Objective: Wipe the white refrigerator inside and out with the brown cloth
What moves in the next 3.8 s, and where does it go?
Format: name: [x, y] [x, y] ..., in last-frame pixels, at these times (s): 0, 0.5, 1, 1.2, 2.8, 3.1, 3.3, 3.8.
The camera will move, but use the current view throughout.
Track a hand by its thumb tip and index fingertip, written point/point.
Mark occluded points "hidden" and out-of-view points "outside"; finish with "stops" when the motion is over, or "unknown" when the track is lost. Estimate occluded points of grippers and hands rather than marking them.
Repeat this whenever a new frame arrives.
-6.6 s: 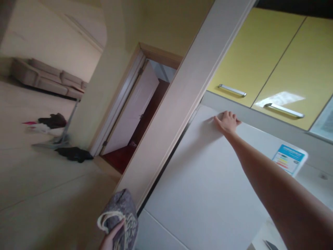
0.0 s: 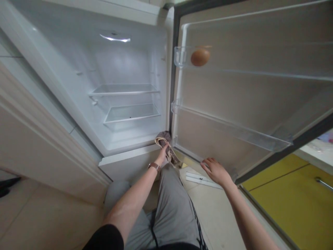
brown patterned cloth: [166, 144] [179, 150] [204, 168] [197, 163] [203, 170] [192, 158] [188, 155] [207, 172]
white refrigerator door: [239, 94] [250, 96] [248, 95] [247, 95] [245, 99] stops
left hand: [169, 142]/[171, 145] [181, 153]/[180, 149] [207, 169]/[198, 165] [200, 165]/[192, 161] [210, 178]/[202, 170] [194, 161]/[186, 157] [189, 157]/[182, 154] [213, 177]/[203, 171]
right hand: [201, 164]/[202, 165] [204, 170]/[207, 171] [216, 170]/[217, 180] [213, 171]/[215, 181] [213, 174]/[213, 183] [213, 174]/[214, 186] [213, 174]/[215, 187] [220, 174]/[219, 187]

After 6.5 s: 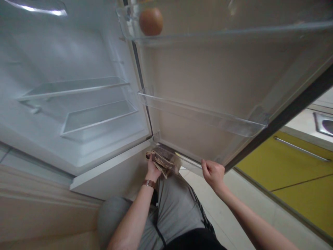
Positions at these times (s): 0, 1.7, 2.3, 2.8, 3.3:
brown patterned cloth: [164, 160] [149, 152] [187, 176] [167, 166] [167, 146]
left hand: [155, 153]/[160, 152] [148, 150]/[155, 148] [179, 169]/[187, 169] [160, 162]/[166, 160] [175, 147]/[170, 150]
right hand: [202, 161]/[207, 172] [206, 161]/[207, 173] [200, 167]/[202, 178] [199, 167]/[201, 177] [202, 166]/[205, 178]

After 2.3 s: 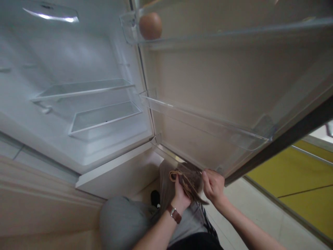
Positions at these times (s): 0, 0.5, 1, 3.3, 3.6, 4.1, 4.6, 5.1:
brown patterned cloth: [189, 181] [169, 169] [170, 149] [203, 175] [208, 168] [218, 176] [205, 172] [183, 161]
white refrigerator door: [213, 87] [213, 86] [215, 87] hidden [210, 73] [212, 73] [210, 73] [204, 75]
left hand: [182, 172]/[189, 172] [162, 164]/[169, 162] [178, 150]/[173, 152] [214, 175]/[203, 178] [215, 163]/[208, 173] [225, 189]/[226, 181] [203, 174]/[203, 171] [183, 163]/[183, 159]

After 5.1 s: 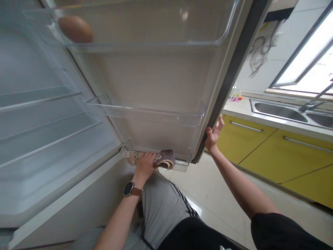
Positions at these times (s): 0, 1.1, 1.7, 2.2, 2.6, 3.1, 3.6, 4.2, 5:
brown patterned cloth: [158, 160] [179, 172] [148, 175] [138, 176] [173, 177] [172, 179] [117, 173] [120, 160] [139, 149]
white refrigerator door: [153, 76] [154, 80] [154, 81] [156, 81] [155, 79] [156, 81] [158, 82] stops
left hand: [158, 161]/[158, 157] [192, 183]/[197, 180] [149, 181]/[150, 175] [128, 170]/[135, 166] [165, 169]/[172, 166] [166, 171]/[174, 170] [107, 170]/[118, 162] [114, 154]/[118, 155] [147, 150]/[139, 153]

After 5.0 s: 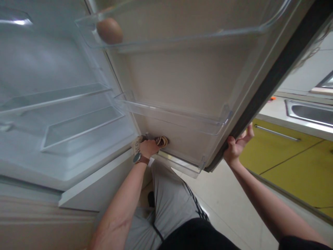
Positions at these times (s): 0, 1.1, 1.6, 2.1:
brown patterned cloth: [155, 144] [190, 157] [193, 161] [177, 153]
left hand: [162, 145]/[154, 147] [197, 159]/[194, 162] [200, 166]/[193, 166] [182, 157]/[176, 156]

